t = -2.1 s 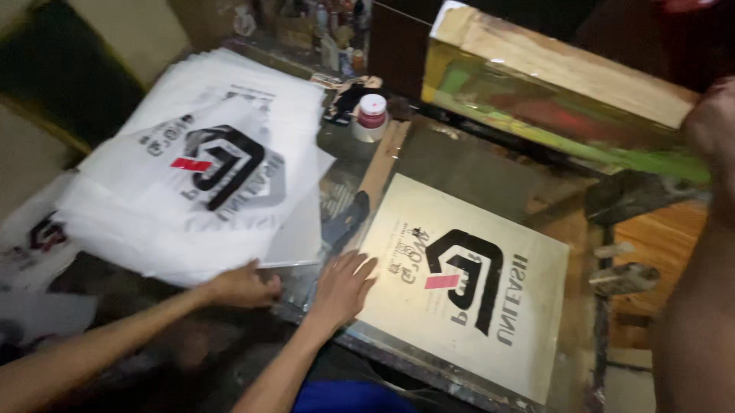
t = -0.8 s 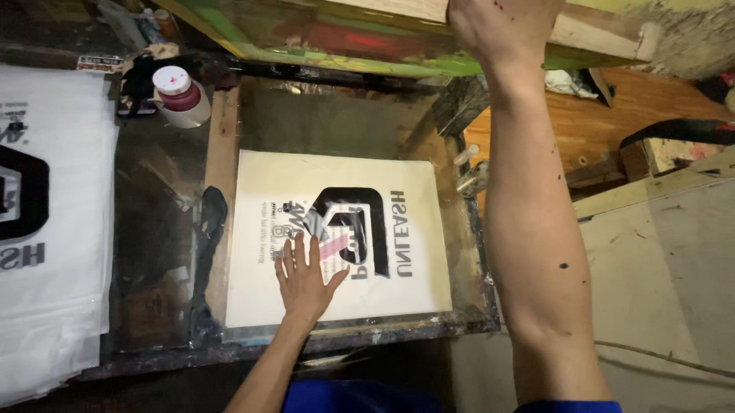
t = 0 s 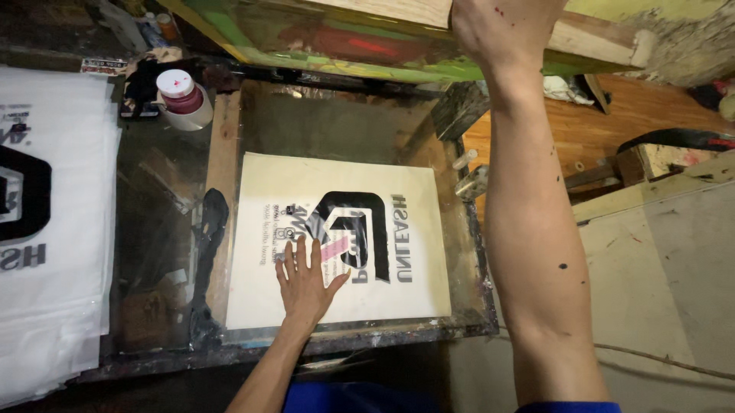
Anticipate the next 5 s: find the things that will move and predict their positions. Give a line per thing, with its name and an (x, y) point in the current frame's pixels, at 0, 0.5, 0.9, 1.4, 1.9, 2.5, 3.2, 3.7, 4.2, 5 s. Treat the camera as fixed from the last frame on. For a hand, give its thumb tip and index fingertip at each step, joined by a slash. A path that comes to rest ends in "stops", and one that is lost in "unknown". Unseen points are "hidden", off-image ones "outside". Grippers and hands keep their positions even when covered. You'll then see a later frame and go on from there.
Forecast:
wooden screen printing frame: hidden hidden (336, 187) (334, 186) (332, 179) (334, 149) (359, 83) (359, 55) (370, 36) (390, 46)
ink-stained squeegee: hidden hidden (356, 211) (325, 267) (330, 217) (398, 204) outside outside outside outside
translucent plastic bag with logo: (336, 241) (335, 244) hidden hidden hidden (323, 262) (187, 265) outside hidden hidden
translucent plastic bag with logo: hidden hidden hidden hidden hidden hidden outside hidden hidden (183, 242)
left hand: (349, 280)/(316, 247) (345, 282)/(314, 249) (263, 311)/(236, 304) (269, 318)/(233, 320) (268, 313)/(231, 325) (242, 251)/(224, 247) (91, 233)/(75, 240) (293, 295)/(271, 272) (213, 318)/(209, 303) (276, 266)/(267, 252)

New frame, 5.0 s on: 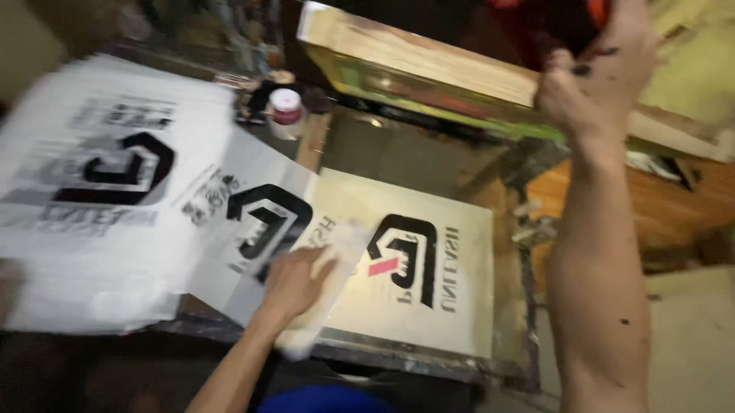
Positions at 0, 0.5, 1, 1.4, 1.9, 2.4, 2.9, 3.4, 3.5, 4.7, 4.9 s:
wooden screen printing frame: (482, 92) (477, 85) (475, 90) (478, 87) (399, 205) (393, 201) (397, 201) (408, 184) (419, 160) (489, 75) (490, 82)
ink-stained squeegee: (551, 21) hidden hidden hidden (402, 243) (377, 273) (390, 222) (426, 267) (464, 207) (553, 18) hidden
translucent plastic bag with logo: (266, 229) (392, 258) (391, 254) (391, 255) hidden hidden hidden (378, 288) (378, 288) hidden hidden
translucent plastic bag with logo: (109, 172) (109, 172) (109, 172) (109, 172) (109, 172) (109, 172) (109, 172) (109, 172) (109, 172) (109, 172) (181, 205)
left hand: (336, 267)/(328, 254) (367, 312)/(360, 276) (366, 305)/(356, 272) (365, 304)/(356, 271) (319, 307)/(292, 299) (316, 316)/(282, 311) (318, 317)/(282, 310) (317, 268)/(292, 260) (320, 231)/(313, 218) (268, 300)/(261, 275) (246, 275)/(237, 278)
right hand: (563, 65)/(592, 21) (561, 86)/(582, 81) (570, 69)/(591, 76) (572, 68)/(588, 78) (431, 261)/(407, 249) (394, 291)/(379, 270) (415, 232)/(404, 213) (437, 283)/(442, 267) (471, 215)/(484, 199) (578, 57)/(607, 45) (568, 59)/(596, 48)

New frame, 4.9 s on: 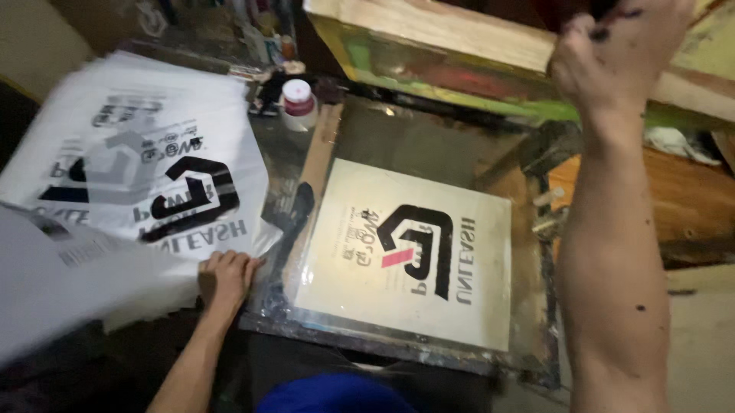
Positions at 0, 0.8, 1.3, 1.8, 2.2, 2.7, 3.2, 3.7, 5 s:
wooden screen printing frame: (505, 63) (501, 73) (492, 68) (484, 62) (478, 61) (432, 147) (407, 200) (408, 195) (458, 77)
ink-stained squeegee: hidden hidden hidden hidden hidden (467, 193) (402, 201) (388, 266) (541, 9)
translucent plastic bag with logo: (193, 197) (404, 253) (409, 251) (409, 246) (407, 247) (404, 249) hidden hidden (376, 248)
left hand: (261, 265)/(253, 268) (382, 281)/(363, 240) (394, 274)/(380, 238) (416, 295)/(416, 255) (416, 295)/(415, 255) (336, 265)/(326, 243) (323, 304)/(299, 302) (321, 303)/(294, 309) (305, 245)/(312, 226)
right hand: (591, 35)/(623, 21) (572, 53)/(573, 75) (582, 40)/(590, 67) (576, 53)/(590, 63) (574, 39)/(601, 53) (496, 207)/(490, 199) (417, 221)/(404, 199) (402, 283)/(396, 263) (539, 58)/outside

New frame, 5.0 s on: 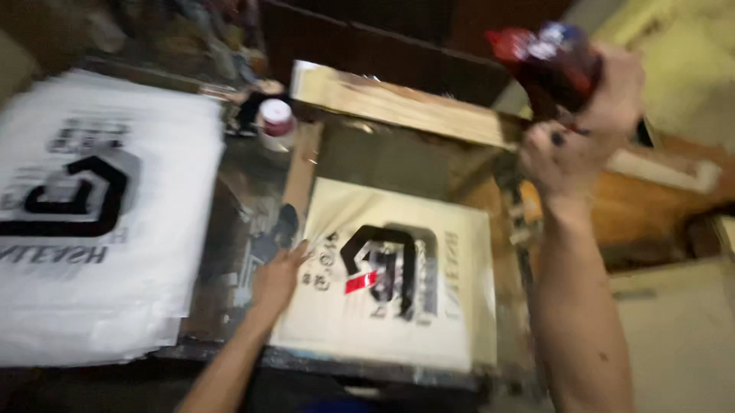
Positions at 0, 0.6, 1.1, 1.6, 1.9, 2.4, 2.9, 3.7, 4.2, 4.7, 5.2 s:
wooden screen printing frame: (471, 120) (473, 106) (470, 94) (479, 108) (486, 106) (493, 110) (491, 105) (424, 195) (401, 224) stops
ink-stained squeegee: (549, 67) (565, 50) (550, 35) (580, 39) (580, 57) (568, 78) (569, 72) (447, 272) (409, 221) (390, 274) (389, 250)
translucent plastic bag with logo: (373, 273) (105, 189) hidden hidden hidden hidden hidden hidden hidden hidden hidden
translucent plastic bag with logo: (75, 195) hidden hidden (176, 251) (335, 265) (403, 269) (415, 273) (443, 283) stops
left hand: (300, 271)/(306, 252) (238, 277)/(226, 254) (167, 309)/(139, 296) (277, 307)/(260, 310) (352, 307)/(339, 277) (422, 318)/(407, 287) (432, 327)/(414, 292) (329, 303)/(312, 278) (315, 331)/(289, 330) stops
right hand: (547, 108)/(585, 62) (583, 84)/(593, 62) (551, 81)/(549, 91) (581, 82)/(611, 40) (573, 104)/(601, 69) (574, 108)/(603, 98) (576, 106)/(587, 82) (473, 277)/(463, 267) (424, 234)/(415, 226) (399, 298)/(390, 260) (402, 265)/(402, 249)

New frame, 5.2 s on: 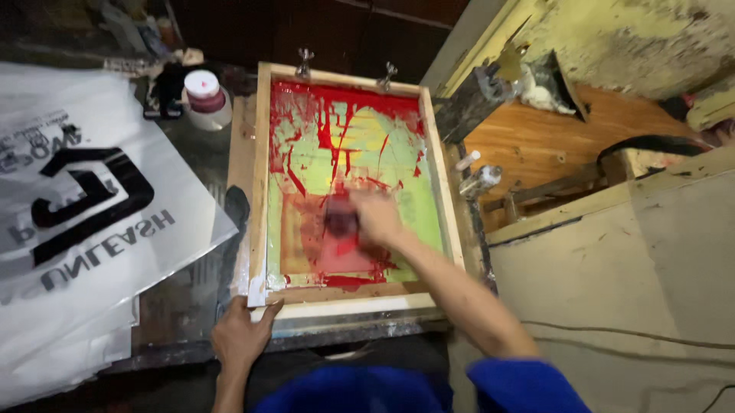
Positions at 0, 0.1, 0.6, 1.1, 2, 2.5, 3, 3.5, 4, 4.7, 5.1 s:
wooden screen printing frame: (350, 184) (354, 180) (395, 107) (437, 67) (431, 52) (426, 58) (421, 53) (418, 50) (383, 139) (353, 182) (352, 177)
ink-stained squeegee: (342, 216) (349, 248) (457, 67) outside (475, 0) (480, 9) (479, 4) outside (411, 180) (346, 260) (343, 261)
translucent plastic bag with logo: (408, 241) (408, 241) (408, 241) (207, 241) hidden hidden hidden hidden hidden hidden hidden
translucent plastic bag with logo: (92, 204) (92, 204) (92, 204) (125, 215) (185, 236) (343, 243) (360, 231) (367, 233) (381, 239) stops
left hand: (280, 307)/(252, 313) (281, 306)/(257, 307) (289, 221)/(253, 192) (73, 191)/(43, 140) (280, 261)/(278, 261) (362, 262)/(342, 225) (375, 252)/(355, 215) (376, 253)/(356, 216) (305, 264)/(285, 244) (294, 313)/(253, 307) (293, 310)/(252, 315)
right hand: (358, 229)/(355, 212) (365, 265)/(359, 243) (467, 119)/(485, 79) (498, 59)/outside (499, 29)/(529, 27) (497, 33)/(534, 30) (493, 38)/(513, 21) (487, 33)/outside (430, 195)/(425, 165) (373, 276)/(353, 257) (361, 274)/(351, 248)

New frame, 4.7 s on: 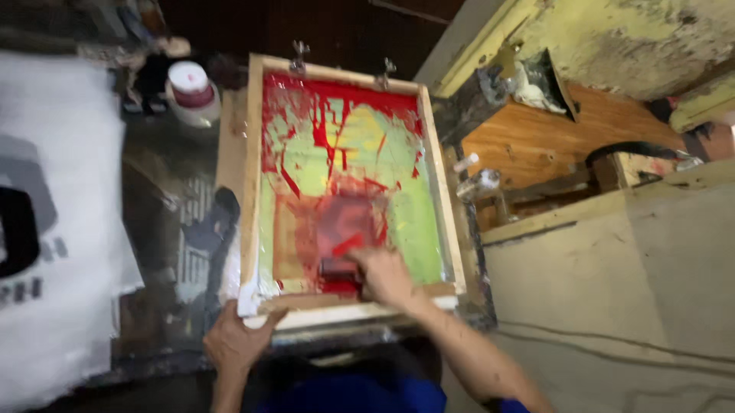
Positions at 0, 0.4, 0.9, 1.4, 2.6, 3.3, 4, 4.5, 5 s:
wooden screen printing frame: (347, 184) (346, 179) (352, 186) (398, 106) (428, 55) (432, 59) (426, 55) (431, 59) (433, 62)
ink-stained squeegee: (341, 266) (338, 267) (352, 259) (478, 57) outside (502, 18) (508, 12) (508, 10) outside
translucent plastic bag with logo: (14, 232) (14, 232) (14, 232) (14, 232) outside (312, 245) (350, 241) stops
left hand: (286, 320)/(243, 315) (286, 317)/(242, 323) (282, 311)/(246, 317) (281, 236)/(263, 210) (149, 319)/(94, 302) (352, 286)/(316, 251) (385, 292)/(352, 250) (386, 292)/(353, 252) (338, 287)/(310, 254)
right hand: (369, 282)/(348, 263) (356, 280)/(346, 253) (367, 279)/(363, 255) (482, 104)/(512, 71) (512, 18)/outside (508, 49)/(548, 49) (517, 52)/(532, 33) (513, 32)/(526, 11) (515, 51)/outside

